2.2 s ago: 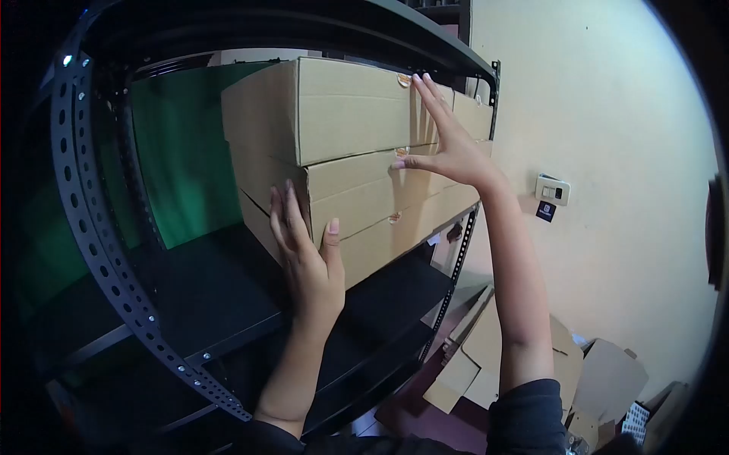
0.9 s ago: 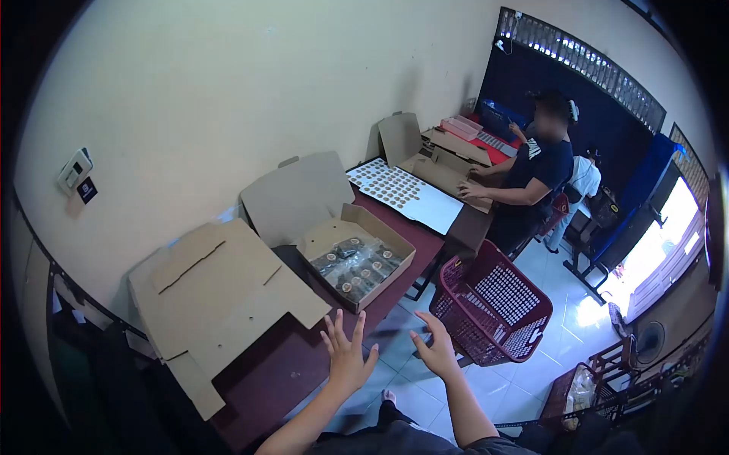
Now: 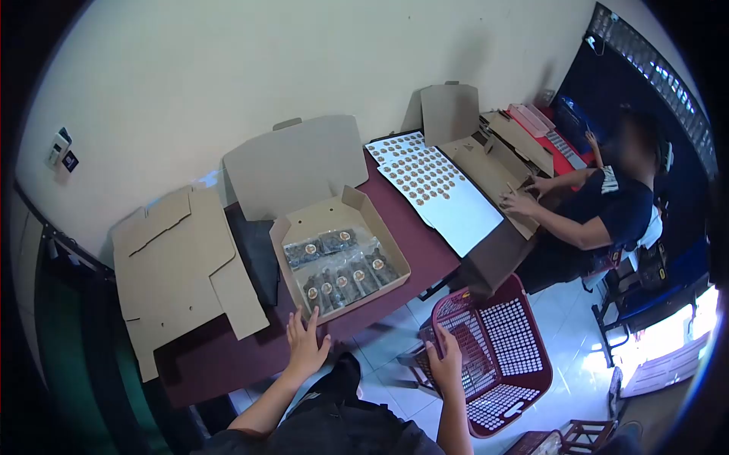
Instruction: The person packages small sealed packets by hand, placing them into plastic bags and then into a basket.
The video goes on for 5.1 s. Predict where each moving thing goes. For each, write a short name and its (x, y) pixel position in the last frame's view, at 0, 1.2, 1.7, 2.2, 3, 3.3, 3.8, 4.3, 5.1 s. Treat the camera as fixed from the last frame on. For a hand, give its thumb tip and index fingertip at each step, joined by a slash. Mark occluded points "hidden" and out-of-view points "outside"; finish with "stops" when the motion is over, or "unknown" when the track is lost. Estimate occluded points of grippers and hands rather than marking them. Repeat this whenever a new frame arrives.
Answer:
maroon plastic laundry basket: (492, 355) hidden hidden hidden (501, 335) stops
left hand: (328, 339)/(316, 309) (280, 256)/(267, 235) (287, 233)/(282, 232) (279, 235)/(284, 240) (322, 237)/(315, 223) (327, 254)/(320, 241) (333, 276)/(321, 258) (341, 288)/(329, 267) (329, 305)/(329, 287)
right hand: (431, 346)/(441, 328) (365, 185)/(360, 190) (358, 198)/(356, 201) (354, 197)/(348, 203) (335, 223)/(334, 216) (337, 241)/(334, 237) (335, 262)/(335, 239) (350, 291)/(351, 270) (351, 290)/(358, 283)

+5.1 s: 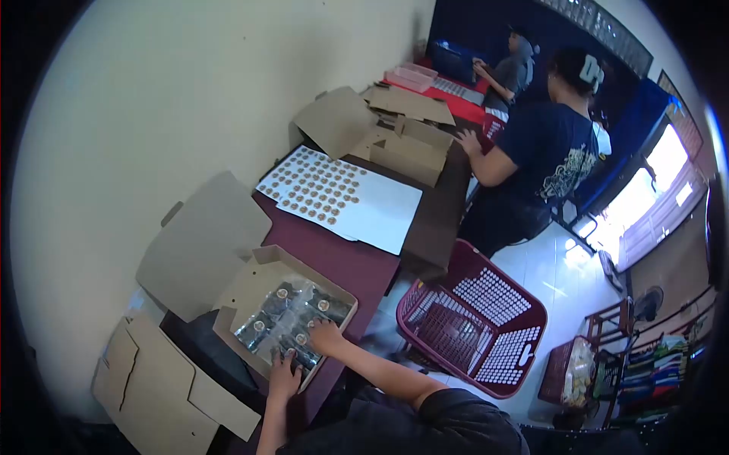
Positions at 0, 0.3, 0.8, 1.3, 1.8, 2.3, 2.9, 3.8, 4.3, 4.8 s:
left hand: (300, 368)/(290, 351) (290, 355)/(283, 343) (273, 337)/(261, 328) (262, 334)/(254, 325) (292, 353)/(269, 347) (292, 349)/(266, 352) (309, 340)/(298, 326) (297, 329)/(291, 319) (262, 333)/(249, 328) (263, 335)/(252, 331)
right hand: (311, 342)/(313, 331) (306, 326)/(305, 315) (297, 300)/(291, 291) (287, 300)/(275, 300) (300, 338)/(292, 340) (303, 344)/(298, 346) (318, 326)/(305, 318) (307, 307)/(296, 299) (297, 312)/(277, 301) (298, 311)/(280, 303)

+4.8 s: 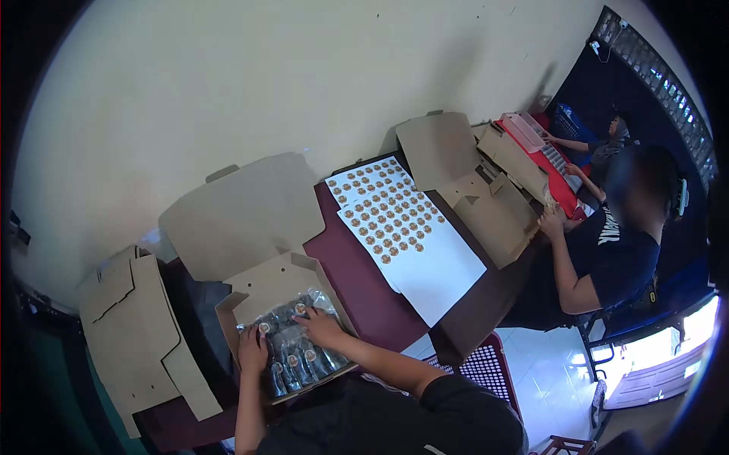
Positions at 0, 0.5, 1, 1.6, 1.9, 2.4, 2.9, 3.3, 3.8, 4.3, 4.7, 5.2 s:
left hand: (263, 338)/(254, 326) (264, 339)/(255, 327) (274, 330)/(266, 314) (273, 333)/(263, 316) (266, 338)/(261, 324) (277, 349)/(263, 330) (285, 360)/(269, 340) (275, 340)/(262, 323) (268, 337)/(260, 322) (273, 339)/(261, 322) (273, 342)/(256, 325) (272, 356)/(251, 336)
right hand: (308, 333)/(294, 316) (311, 332)/(294, 316) (298, 330)/(288, 312) (292, 334)/(286, 315) (295, 337)/(287, 317) (300, 341)/(291, 317) (302, 341)/(291, 318) (294, 331)/(287, 313) (290, 328)/(285, 308) unknown

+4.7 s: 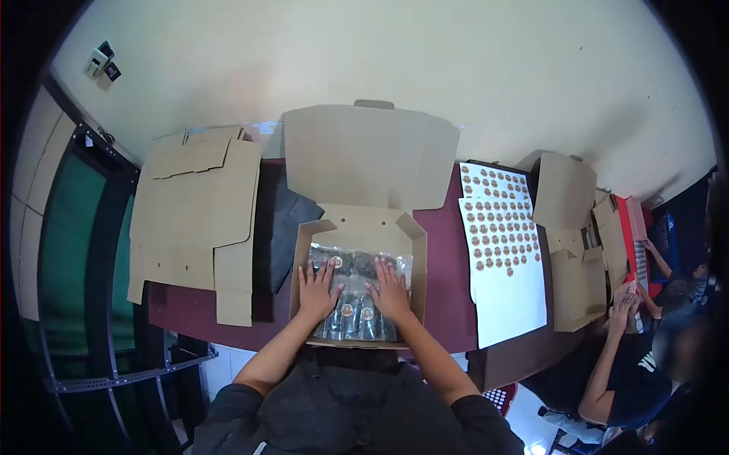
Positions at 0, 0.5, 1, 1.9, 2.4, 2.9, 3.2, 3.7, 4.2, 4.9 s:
left hand: (340, 286)/(332, 262) (331, 298)/(322, 270) (346, 313)/(349, 287) (365, 320)/(367, 293) (320, 308)/(318, 275) (328, 333)/(320, 288) (328, 331)/(327, 294) (342, 336)/(347, 294) (342, 289)/(343, 273) (332, 272)/(335, 251)
right hand: (368, 286)/(380, 260) (366, 307)/(366, 289) (369, 319)/(372, 292) (378, 320)/(379, 298) (329, 317)/(325, 298) (338, 322)/(335, 306) (343, 319)/(340, 302) (357, 324)/(351, 305) (369, 293)/(365, 275) (370, 294)/(365, 270)

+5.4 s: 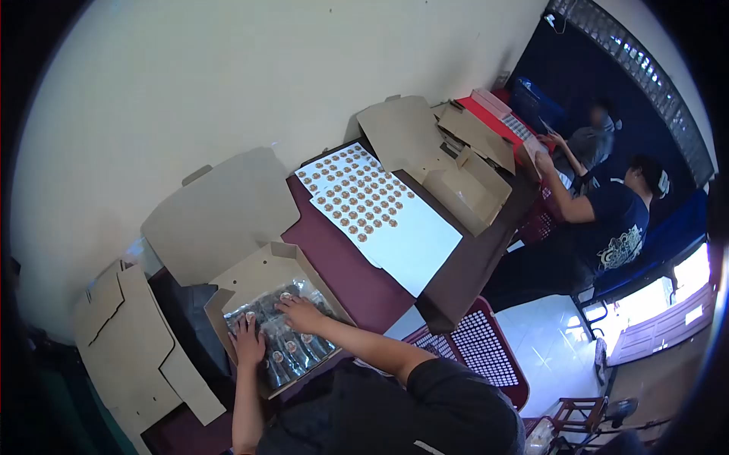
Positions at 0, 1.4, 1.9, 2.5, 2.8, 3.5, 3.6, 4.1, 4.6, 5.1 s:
clear zip packet with round sticker: hidden hidden hidden (441, 387) (441, 387) (441, 387) (439, 387) (470, 396) (477, 395) (480, 406)
bunch of clear zip packets: hidden hidden hidden (437, 347) (437, 347) (437, 347) (437, 347) (437, 347) (424, 366) (443, 372)
left hand: (262, 335)/(251, 318) (290, 376)/(287, 359) (297, 363)/(291, 351) (405, 387)/(402, 365) (438, 406)/(449, 392) (421, 386)/(413, 381) (428, 393)/(420, 388) (461, 368)/(469, 362) (426, 382)/(432, 365) (437, 380)/(435, 375)
right hand: (287, 320)/(277, 305) (315, 383)/(315, 366) (368, 392)/(369, 376) (425, 390)/(425, 380) (445, 397)/(449, 389) (438, 400)/(450, 410) (427, 402)/(435, 408) (460, 401)/(455, 406) (463, 403)/(458, 401) (475, 404)/(467, 404)

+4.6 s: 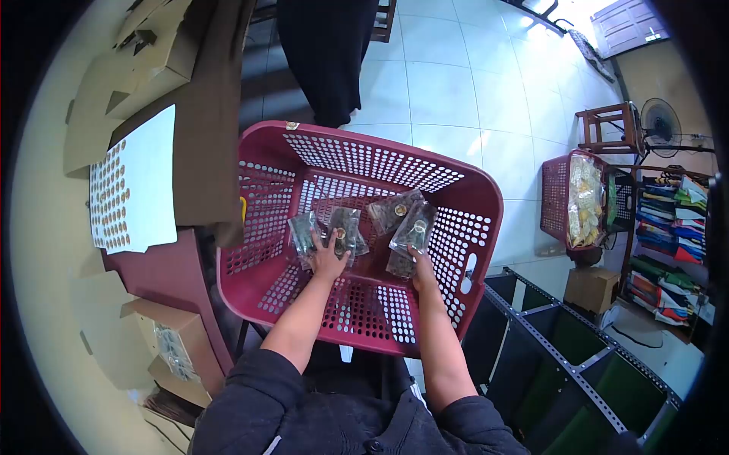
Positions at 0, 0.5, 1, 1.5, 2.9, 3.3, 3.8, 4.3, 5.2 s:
clear zip packet with round sticker: (415, 231) (410, 269) (282, 358) (158, 413) (169, 448) (172, 448) (168, 452) (167, 445) (170, 441)
bunch of clear zip packets: (328, 234) (325, 248) (293, 270) stops
left hand: (346, 252)/(333, 226) (320, 271)/(320, 258) (305, 352)/(299, 313) (167, 413)/(163, 393) (177, 447)/(172, 434) (180, 442)/(177, 429) (186, 442)/(173, 431) (185, 439)/(173, 426) (185, 433)/(173, 422)
right hand: (412, 246)/(410, 240) (412, 258)/(409, 253) (316, 349)/(320, 319) (170, 398)/(164, 384) (178, 434)/(177, 420) (174, 433)/(178, 426) (176, 448)/(182, 436) (177, 439)/(183, 427) (176, 429)/(187, 423)

